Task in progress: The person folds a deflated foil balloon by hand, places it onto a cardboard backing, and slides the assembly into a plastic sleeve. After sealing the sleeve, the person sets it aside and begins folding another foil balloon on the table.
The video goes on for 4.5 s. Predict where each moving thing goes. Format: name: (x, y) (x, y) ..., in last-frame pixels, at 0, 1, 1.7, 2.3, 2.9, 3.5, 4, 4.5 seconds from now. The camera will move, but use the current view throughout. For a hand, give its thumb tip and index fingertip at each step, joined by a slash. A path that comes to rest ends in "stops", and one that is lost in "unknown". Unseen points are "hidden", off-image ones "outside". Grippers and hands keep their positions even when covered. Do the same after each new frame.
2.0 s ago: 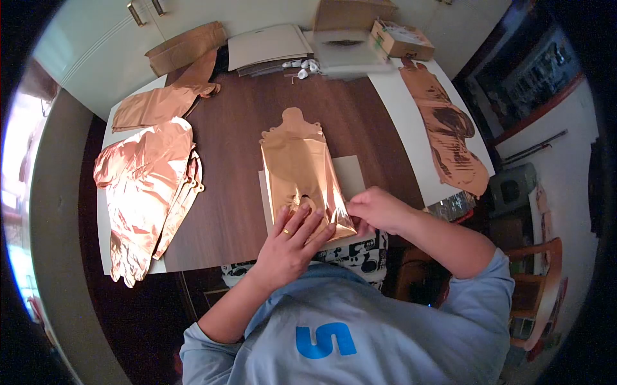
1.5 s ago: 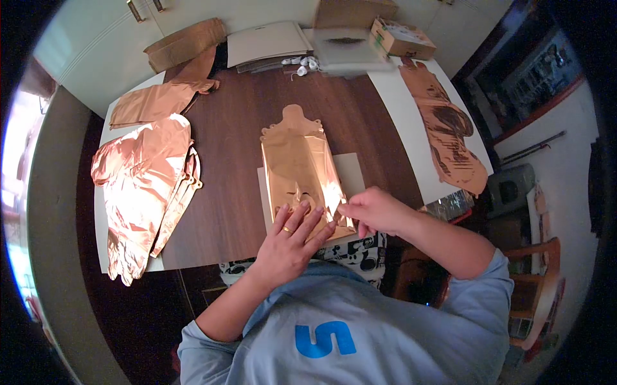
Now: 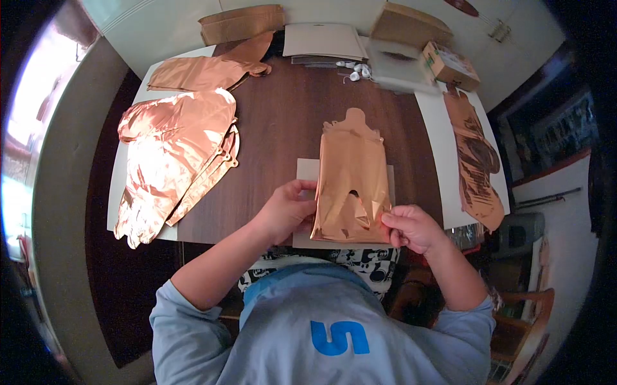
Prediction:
folded copper foil balloon: (353, 183) (351, 166) (349, 165) stops
left hand: (322, 200)/(321, 189) (314, 187)/(299, 156) (311, 191)/(309, 152) (316, 197)/(323, 181) (314, 201)/(325, 178) (315, 199)/(326, 177) (319, 211)/(324, 176) (316, 219)/(318, 172)
right hand: (384, 217)/(385, 229) (378, 205)/(376, 212) (376, 211)/(375, 187) (375, 218)/(372, 194) (380, 216)/(378, 193) (311, 253)/(324, 208) (328, 259)/(353, 216) (328, 261)/(351, 216)

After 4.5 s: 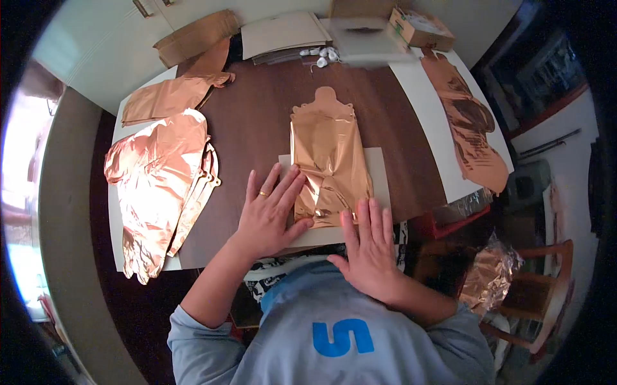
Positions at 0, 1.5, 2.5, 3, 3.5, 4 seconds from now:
folded copper foil balloon: (328, 162) (334, 161) (336, 160) (338, 183) (331, 183) (331, 185)
cardboard backing card: (334, 196) (334, 196) (334, 196) (340, 214) stops
left hand: (309, 222)/(300, 174) (302, 162)/(299, 127) (325, 182)/(326, 140) (328, 223)/(323, 179) (330, 235)/(315, 190) (330, 242)/(318, 197)
right hand: (331, 261)/(345, 212) (315, 263)/(305, 227) (325, 253)/(312, 226) (397, 239)/(402, 243) (395, 217)/(402, 223) (385, 222)/(385, 230)

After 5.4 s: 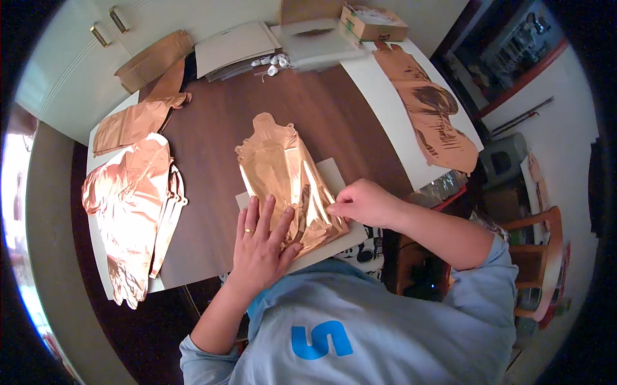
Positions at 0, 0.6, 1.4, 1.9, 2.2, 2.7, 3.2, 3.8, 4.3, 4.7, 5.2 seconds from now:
left hand: (297, 245)/(289, 209) (249, 232)/(243, 215) (268, 222)/(263, 199) (269, 221)/(261, 197) (271, 222)/(262, 196) (270, 218)/(262, 197) (275, 219)/(249, 182) (290, 235)/(290, 211) (289, 237)/(287, 207) (282, 236)/(280, 204) (265, 213)/(262, 186)
right hand: (328, 209)/(338, 213) (334, 199)/(339, 207) (335, 200)/(340, 208) (336, 201)/(343, 208) (337, 201)/(344, 209) (339, 203)/(348, 211) (339, 200)/(349, 208) (337, 200)/(348, 203) (292, 238)/(289, 193) stops

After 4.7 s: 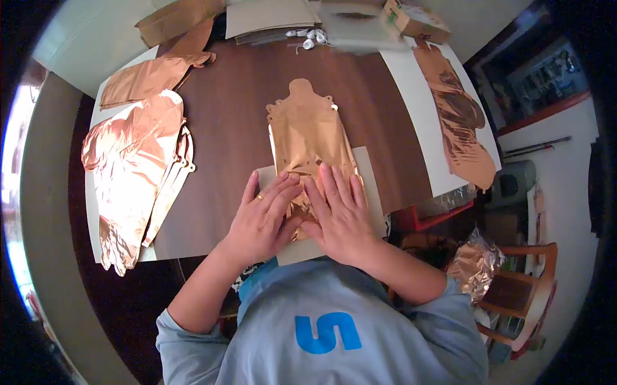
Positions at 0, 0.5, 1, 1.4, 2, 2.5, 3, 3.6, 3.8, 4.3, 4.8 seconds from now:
folded copper foil balloon: (311, 162) (313, 163) (313, 159) (316, 157) (319, 185) (326, 219) (314, 237) (316, 241) (321, 250) (328, 307) (314, 214)
cardboard backing card: (321, 204) (321, 204) (321, 204) (321, 204) (321, 204) (322, 253) (314, 269) (322, 270) (327, 276) (330, 311) (316, 225)
left hand: (295, 221)/(299, 187) (280, 193)/(282, 163) (347, 182)/(358, 150) (317, 118)/(318, 84) (318, 230)/(319, 181) (238, 234)/(225, 200) (277, 248)/(253, 203) (280, 261)/(253, 210) (277, 267)/(276, 235) (283, 316)/(278, 307) (270, 190)/(253, 191)

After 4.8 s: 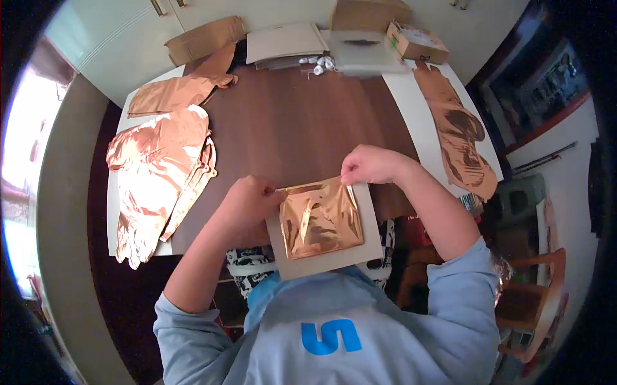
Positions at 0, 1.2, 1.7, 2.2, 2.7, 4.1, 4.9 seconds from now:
folded copper foil balloon: (321, 218) (311, 204) (322, 203) (324, 202) (321, 201) (305, 186) (309, 177)
cardboard backing card: (323, 229) (320, 215) (320, 215) (319, 215) (428, 144) (301, 180) (301, 180)
left hand: (283, 194)/(268, 195) (293, 220)/(287, 179) (321, 216)/(315, 178) (330, 217)/(317, 175) (328, 222)/(315, 175) (291, 230)/(298, 207) (280, 194)/(289, 174)
right hand: (344, 183)/(348, 182) (320, 208)/(324, 167) (358, 200)/(365, 176) (366, 231)/(356, 236) (461, 175)/(454, 174) (314, 170)/(308, 145) (344, 233)/(331, 207)

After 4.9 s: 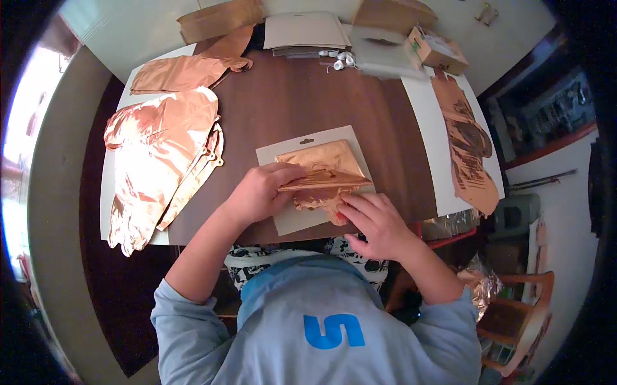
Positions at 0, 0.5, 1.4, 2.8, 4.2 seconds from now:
left hand: (292, 191)/(303, 172) (293, 189)/(304, 171) (294, 192)/(304, 176) (293, 190)/(304, 173) (301, 201)/(311, 182)
right hand: (352, 237)/(343, 210) (349, 234)/(338, 211) (345, 233)/(345, 224) (344, 222)/(340, 212) (322, 235)/(328, 201)

